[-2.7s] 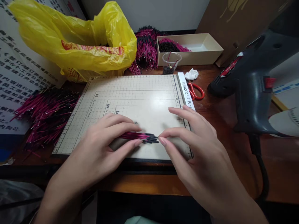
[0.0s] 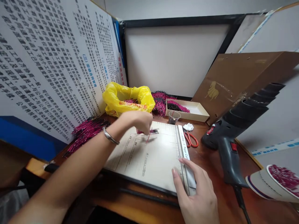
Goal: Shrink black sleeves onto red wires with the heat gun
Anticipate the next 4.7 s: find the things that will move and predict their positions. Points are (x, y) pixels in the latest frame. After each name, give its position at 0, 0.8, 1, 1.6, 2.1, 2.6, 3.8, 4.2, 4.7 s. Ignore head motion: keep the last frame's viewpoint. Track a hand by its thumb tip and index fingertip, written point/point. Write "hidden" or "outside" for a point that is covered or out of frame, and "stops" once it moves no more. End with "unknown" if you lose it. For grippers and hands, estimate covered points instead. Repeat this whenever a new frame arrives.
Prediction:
bundle of red wires with black sleeves: (149, 131) (132, 94) (132, 98) hidden hidden hidden hidden hidden hidden
bundle of red wires with black sleeves: hidden hidden hidden hidden hidden hidden (135, 126) (170, 149) (166, 149)
left hand: (143, 131)/(141, 135) (128, 99)/(129, 99) (131, 100)/(131, 99) (136, 95)/(135, 92) (101, 117)/(101, 118) (97, 129)/(97, 129) (132, 129)/(130, 131) (163, 147)/(166, 150) (157, 148)/(162, 149)

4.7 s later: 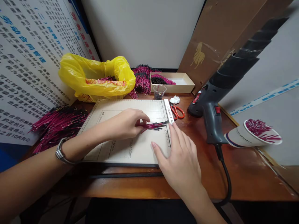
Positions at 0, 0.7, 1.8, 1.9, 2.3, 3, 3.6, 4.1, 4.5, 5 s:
bundle of red wires with black sleeves: (153, 126) (154, 133) (154, 129) stops
left hand: (143, 126)/(149, 126) (152, 132)/(155, 134) (152, 133)/(149, 136) (153, 134)/(150, 136) (155, 139)/(158, 143) (153, 136)/(160, 142) (153, 137)/(157, 142) (150, 129)/(145, 138) (145, 132)/(142, 137) (146, 135)/(145, 138)
right hand: (155, 140)/(169, 124) (155, 141)/(167, 126) (163, 143)/(160, 137) (164, 143)/(161, 139) (165, 144)/(162, 142) (165, 145)/(161, 143) (165, 144)/(161, 143) (166, 144)/(163, 142) (161, 145)/(160, 140) (161, 144)/(160, 139)

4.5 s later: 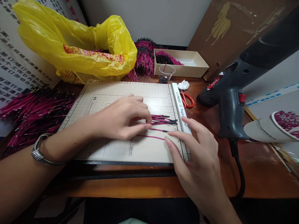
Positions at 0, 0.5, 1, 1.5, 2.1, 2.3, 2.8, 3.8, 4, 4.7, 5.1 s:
left hand: (150, 124)/(145, 130) (151, 128)/(149, 131) (153, 121)/(149, 121) (150, 120)/(146, 125) (161, 141)/(162, 138) (163, 138)/(166, 142) (157, 134)/(160, 145) (160, 134)/(151, 137) (159, 133)/(153, 138) (151, 130)/(146, 128) (145, 127)/(149, 128)
right hand: (170, 140)/(169, 134) (170, 139)/(168, 133) (171, 139)/(169, 137) (169, 139)/(177, 132) (172, 142)/(169, 137) (173, 143)/(169, 136) (172, 144)/(167, 139) (173, 144)/(168, 137) (173, 144)/(168, 138) (174, 141)/(172, 138) (174, 142)/(173, 141)

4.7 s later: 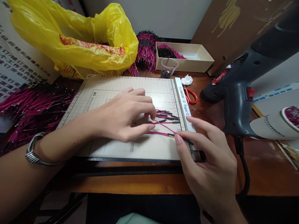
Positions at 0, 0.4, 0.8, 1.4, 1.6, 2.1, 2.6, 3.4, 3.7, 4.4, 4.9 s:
bundle of red wires with black sleeves: (163, 116) (162, 116) (162, 118) (163, 118) (162, 118) (158, 117) (160, 125) (157, 124) (157, 124) (160, 128) (160, 128)
left hand: (153, 126)/(148, 124) (147, 123)/(151, 125) (152, 122)/(152, 124) (155, 118)/(153, 123) (154, 119)/(153, 124) (156, 111)/(154, 114) (157, 121)/(152, 123) (155, 109)/(154, 112) (156, 112)/(154, 114) (164, 122)/(160, 125) (167, 132)/(168, 137)
right hand: (177, 138)/(176, 134) (178, 138)/(177, 137) (174, 134)/(169, 126) (170, 139)/(170, 129) (168, 137)/(173, 123) (161, 142)/(164, 129) (159, 141)/(168, 121) (160, 139)/(171, 121) (160, 139)/(171, 121) (179, 138)/(178, 130) (177, 138)/(175, 134)

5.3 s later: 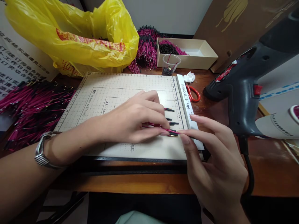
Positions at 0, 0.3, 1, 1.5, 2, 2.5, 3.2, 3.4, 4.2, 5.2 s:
bundle of red wires with black sleeves: (164, 125) (164, 125) (164, 125) (164, 125) (158, 123) stops
left hand: (170, 132)/(168, 138) (169, 130)/(167, 137) (166, 127)/(170, 133) (158, 110)/(154, 113) (155, 105)/(152, 108) (167, 123)/(164, 127) (168, 131)/(169, 140) (170, 135)/(171, 140) (167, 129)/(167, 135) (153, 110)/(151, 110)
right hand: (182, 138)/(180, 133) (181, 137)/(180, 133) (184, 136)/(182, 132) (174, 136)/(193, 110) (172, 136)/(183, 117) (176, 137)/(174, 129) (176, 139)/(171, 136) (178, 141)/(173, 135) (180, 138)/(175, 133) (173, 138)/(186, 117)

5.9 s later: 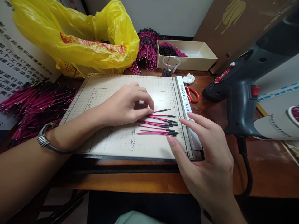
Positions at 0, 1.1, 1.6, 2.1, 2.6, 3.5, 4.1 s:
left hand: (153, 111)/(152, 113) (155, 113)/(153, 113) (153, 110)/(152, 114) (159, 117)/(157, 123) (161, 124)/(159, 130) (163, 130)/(165, 139) (163, 131)/(161, 136)
right hand: (170, 137)/(180, 121) (169, 136)/(178, 122) (169, 137)/(178, 122) (176, 136)/(180, 122) (175, 138)/(176, 133) (178, 139)/(179, 140) (180, 140)/(180, 139)

